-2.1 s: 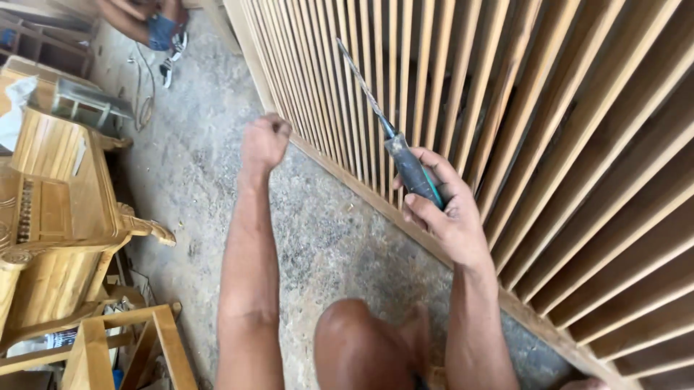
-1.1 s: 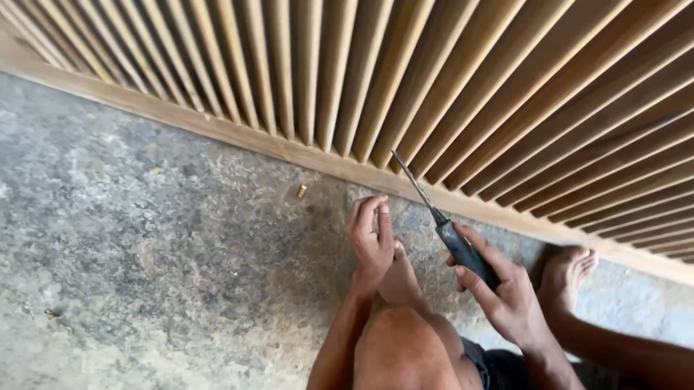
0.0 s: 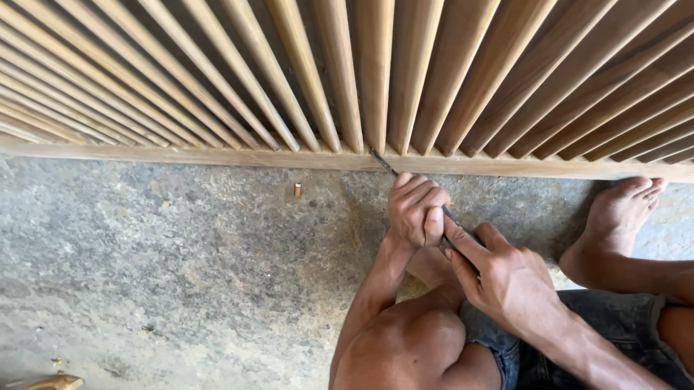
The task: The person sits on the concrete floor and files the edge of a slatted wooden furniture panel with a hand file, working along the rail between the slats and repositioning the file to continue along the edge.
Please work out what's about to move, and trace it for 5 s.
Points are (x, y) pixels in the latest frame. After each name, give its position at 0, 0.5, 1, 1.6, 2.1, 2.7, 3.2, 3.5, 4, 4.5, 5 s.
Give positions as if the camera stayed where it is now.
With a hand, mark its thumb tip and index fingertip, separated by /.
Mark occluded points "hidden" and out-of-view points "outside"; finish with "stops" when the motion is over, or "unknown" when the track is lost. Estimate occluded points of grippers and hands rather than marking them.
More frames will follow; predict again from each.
hand file with black and teal handle: (440, 210) (432, 212) (432, 207) (436, 212) (430, 201) (430, 200) (426, 203) (426, 207) (417, 213) (412, 210) (430, 212)
left hand: (438, 203)/(444, 209) (431, 213)/(435, 212) (430, 211)/(434, 211) (436, 207)/(445, 210) (432, 206)/(443, 210) (433, 201)/(439, 206) (428, 206)/(439, 208) (425, 205)/(437, 210) (417, 217)/(429, 211) (418, 188)/(363, 171) (412, 209)/(390, 186)
right hand: (458, 251)/(447, 217) (443, 256)/(433, 228) (442, 254)/(431, 223) (459, 255)/(449, 224) (458, 249)/(445, 221) (454, 250)/(440, 216) (453, 250)/(437, 216) (454, 251)/(439, 219) (442, 259)/(434, 227) (447, 259)/(434, 221) (464, 261)/(448, 222)

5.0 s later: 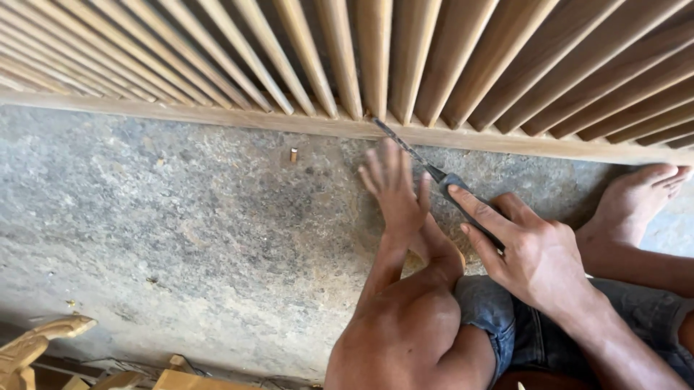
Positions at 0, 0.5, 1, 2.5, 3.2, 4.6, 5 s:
hand file with black and teal handle: (438, 175) (425, 179) (415, 171) (434, 181) (422, 174) (419, 159) (403, 178)
left hand: (423, 174)/(402, 150) (426, 171)/(431, 179) (417, 160)/(427, 175) (450, 147)/(431, 173) (434, 139)/(422, 164) (420, 156)/(424, 167) (403, 161)/(410, 176)
right hand: (473, 226)/(457, 185) (453, 223)/(442, 191) (447, 221)/(434, 186) (468, 198)/(448, 173) (445, 198)/(433, 175) (435, 209)/(423, 185) (430, 229)/(414, 194)

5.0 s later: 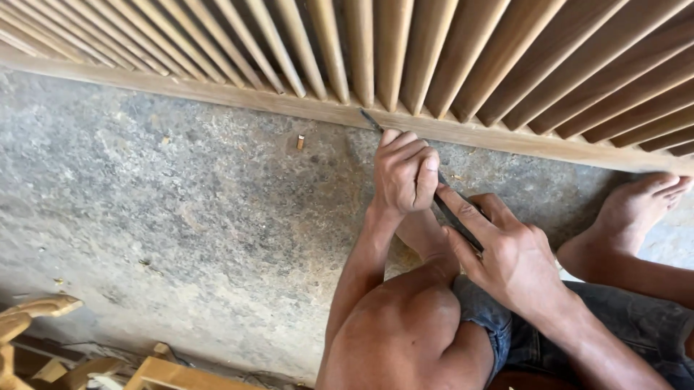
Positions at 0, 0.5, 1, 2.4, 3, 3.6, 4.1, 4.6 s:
hand file with black and teal handle: (426, 174) (409, 166) (401, 160) (411, 164) (400, 160) (398, 157) (384, 152) (397, 165)
left hand: (435, 157)/(429, 173) (418, 141)/(418, 161) (416, 142)/(419, 157) (412, 141)/(417, 153) (400, 138)/(402, 152) (396, 136)/(402, 152) (388, 124)/(389, 139) (399, 124)/(388, 151)
right hand: (449, 230)/(436, 193) (432, 217)/(421, 175) (426, 214)/(413, 172) (445, 216)/(423, 180) (429, 212)/(413, 172) (431, 208)/(416, 163) (408, 201)/(391, 162) (438, 187)/(417, 157)

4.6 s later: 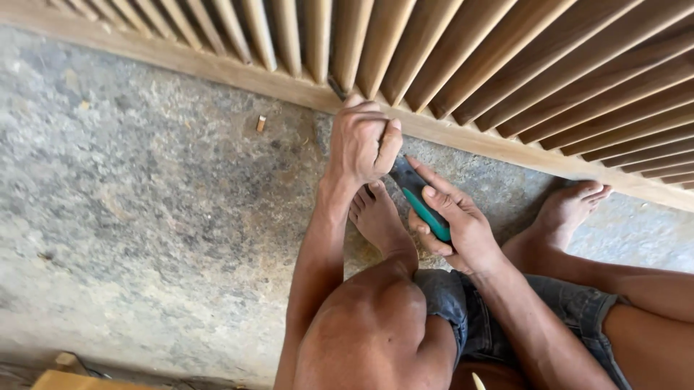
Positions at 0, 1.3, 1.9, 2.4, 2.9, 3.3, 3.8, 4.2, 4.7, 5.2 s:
hand file with black and teal handle: (390, 159) (391, 154) (391, 152) (396, 151) (394, 146) (391, 148) (389, 144) (375, 150) (357, 141) (359, 153)
left hand: (399, 120)/(380, 144) (400, 117)/(379, 141) (410, 131)/(388, 151) (408, 133)/(391, 156) (398, 130)/(381, 152) (392, 130)/(381, 153) (388, 129)/(378, 152) (380, 133)/(375, 153) (364, 126)/(367, 148) (362, 132)/(369, 153)
right hand: (431, 186)/(412, 155) (414, 200)/(402, 171) (406, 203)/(397, 168) (406, 203)/(409, 161) (398, 199)/(401, 161) (403, 196)/(398, 160) (399, 193)/(396, 157) (390, 200)/(388, 159) (377, 201)/(372, 160) (386, 208)/(374, 168)

